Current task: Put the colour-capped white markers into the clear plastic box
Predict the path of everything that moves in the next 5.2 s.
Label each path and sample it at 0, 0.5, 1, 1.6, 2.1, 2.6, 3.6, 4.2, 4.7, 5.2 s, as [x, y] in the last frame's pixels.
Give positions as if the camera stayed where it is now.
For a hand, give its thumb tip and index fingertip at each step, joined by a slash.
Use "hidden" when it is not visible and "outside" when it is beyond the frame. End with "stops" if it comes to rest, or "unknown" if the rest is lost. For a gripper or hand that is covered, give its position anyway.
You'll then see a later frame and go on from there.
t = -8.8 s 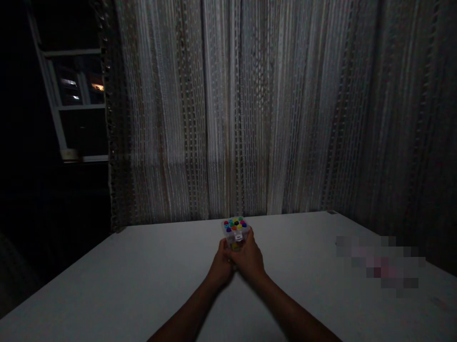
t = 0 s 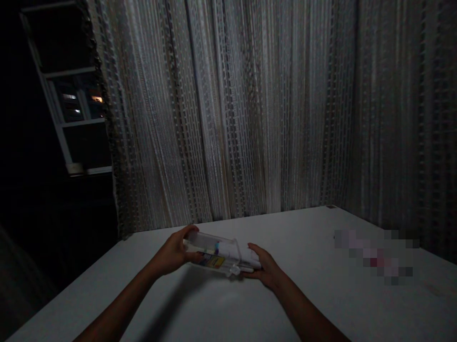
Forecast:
clear plastic marker box: [214, 254] [206, 270] [186, 272] [152, 267] [154, 262] [156, 258] stops
bunch of colour-capped white markers: [239, 257] [244, 269] [258, 271] [262, 275] [255, 277] [246, 296] [243, 297] [237, 294] [229, 289] [232, 281]
left hand: [202, 252]/[199, 232] [197, 275]/[191, 255] [179, 276]/[174, 255] [149, 277]/[147, 272] unknown
right hand: [248, 243]/[246, 251] [247, 248]/[249, 253] [240, 289]/[238, 263] [239, 283]/[244, 262] [225, 284]/[235, 256] [262, 288]/[264, 255] [241, 271]/[246, 254] [260, 286]/[256, 275] [237, 284]/[241, 264] [243, 258]/[246, 247]

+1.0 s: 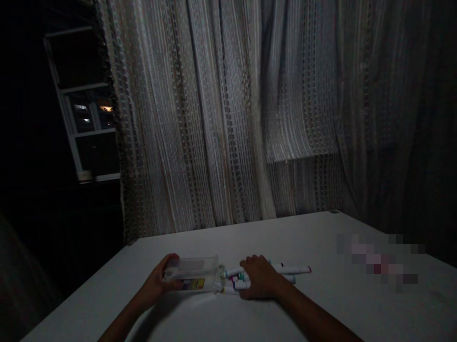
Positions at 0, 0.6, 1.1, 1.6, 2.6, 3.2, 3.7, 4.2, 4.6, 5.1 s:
clear plastic marker box: [191, 275] [158, 270] [160, 266] [162, 262] stops
bunch of colour-capped white markers: [261, 276] [265, 280] [258, 282] [249, 301] [246, 302] [240, 299] [233, 294] [235, 287] [234, 295] [234, 291]
white marker with pink caps: hidden hidden hidden hidden hidden hidden hidden [257, 284] [264, 289] [265, 288]
left hand: [184, 279]/[179, 259] [155, 281]/[153, 277] unknown
right hand: [243, 294]/[241, 268] [242, 288]/[246, 268] [228, 289]/[237, 261] [265, 292]/[266, 260] [244, 275]/[249, 259] [263, 291]/[258, 280] [240, 289]/[244, 269] [245, 263]/[248, 252] [252, 266]/[252, 264] [247, 270]/[244, 266]

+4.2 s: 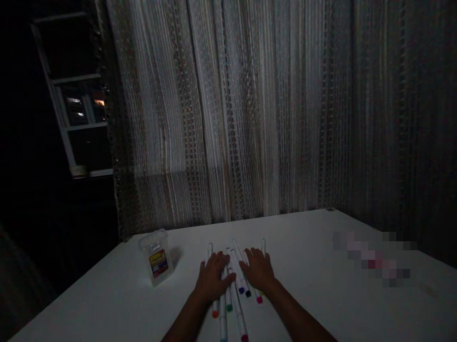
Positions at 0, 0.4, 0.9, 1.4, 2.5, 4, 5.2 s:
bunch of colour-capped white markers: [231, 283] [230, 291] [230, 288] [229, 291] [227, 294] [230, 298] [230, 297]
white marker with light green caps: hidden hidden hidden hidden hidden [265, 271] [260, 260]
white marker with yellow caps: hidden [267, 283] hidden hidden [279, 315] [278, 307] [278, 307]
white marker with pink caps: [253, 280] [260, 285] [261, 284] [261, 286] [257, 290] stops
left hand: [231, 272]/[227, 256] [227, 274]/[227, 263] [227, 275]/[229, 264] [231, 279]/[228, 264] [218, 274]/[220, 264] [218, 269]/[215, 260] [213, 268]/[213, 261]
right hand: [242, 260]/[245, 249] [248, 262]/[248, 261] [244, 266]/[240, 263] [239, 271]/[240, 260] [245, 266]/[243, 260] [254, 259]/[255, 252] [264, 261]/[259, 257]

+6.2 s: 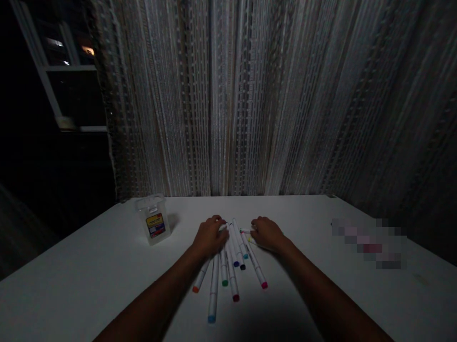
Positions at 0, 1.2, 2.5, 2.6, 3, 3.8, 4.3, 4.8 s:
white marker with light green caps: [256, 231] [260, 238] [262, 240] [268, 240] [276, 238] stops
white marker with yellow caps: [264, 247] [266, 248] hidden hidden hidden hidden hidden [285, 256]
white marker with pink caps: [255, 261] [255, 261] [249, 255] [253, 251] [256, 243] hidden hidden hidden
white marker with light blue caps: [241, 240] [239, 240] [238, 239] [237, 239] [235, 236] [246, 243] [249, 235] [266, 231]
white marker with red caps: [231, 271] [231, 271] [231, 271] [231, 271] [230, 279] [226, 279] stops
left hand: [225, 233]/[226, 225] [242, 254]/[246, 244] [241, 251]/[242, 239] [241, 250]/[241, 239] [239, 248]/[237, 239] [241, 250]/[244, 246] [235, 245]/[237, 237] [234, 245]/[235, 239]
right hand: [254, 232]/[254, 228] [263, 248]/[262, 244] [258, 249]/[248, 244] [260, 246]/[252, 242] [264, 241]/[260, 236] [242, 242]/[241, 241] [250, 244]/[255, 238] [265, 234]/[274, 232]

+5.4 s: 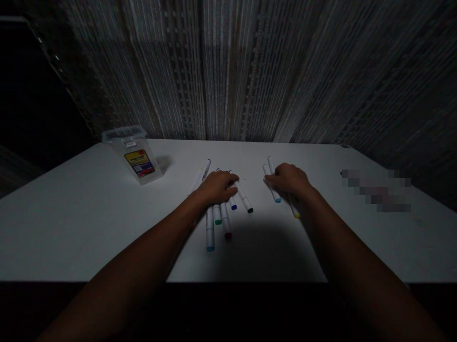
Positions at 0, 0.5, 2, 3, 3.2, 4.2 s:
white marker with black caps: [243, 195] [250, 182] [253, 176] [259, 176] stops
white marker with dark blue caps: [230, 193] [230, 195] [247, 199] [265, 189] stops
white marker with red caps: [226, 217] [226, 217] [226, 217] [227, 217] [228, 217] [248, 211]
left hand: [236, 188]/[239, 181] [239, 190]/[240, 180] [240, 195]/[247, 186] [234, 184]/[234, 177] [233, 184]/[233, 178] [233, 188]/[238, 184]
right hand: [265, 177]/[273, 178] [255, 188]/[256, 185] [267, 181]/[258, 174] [261, 185]/[256, 181] [260, 185]/[257, 182] [246, 187]/[241, 183]

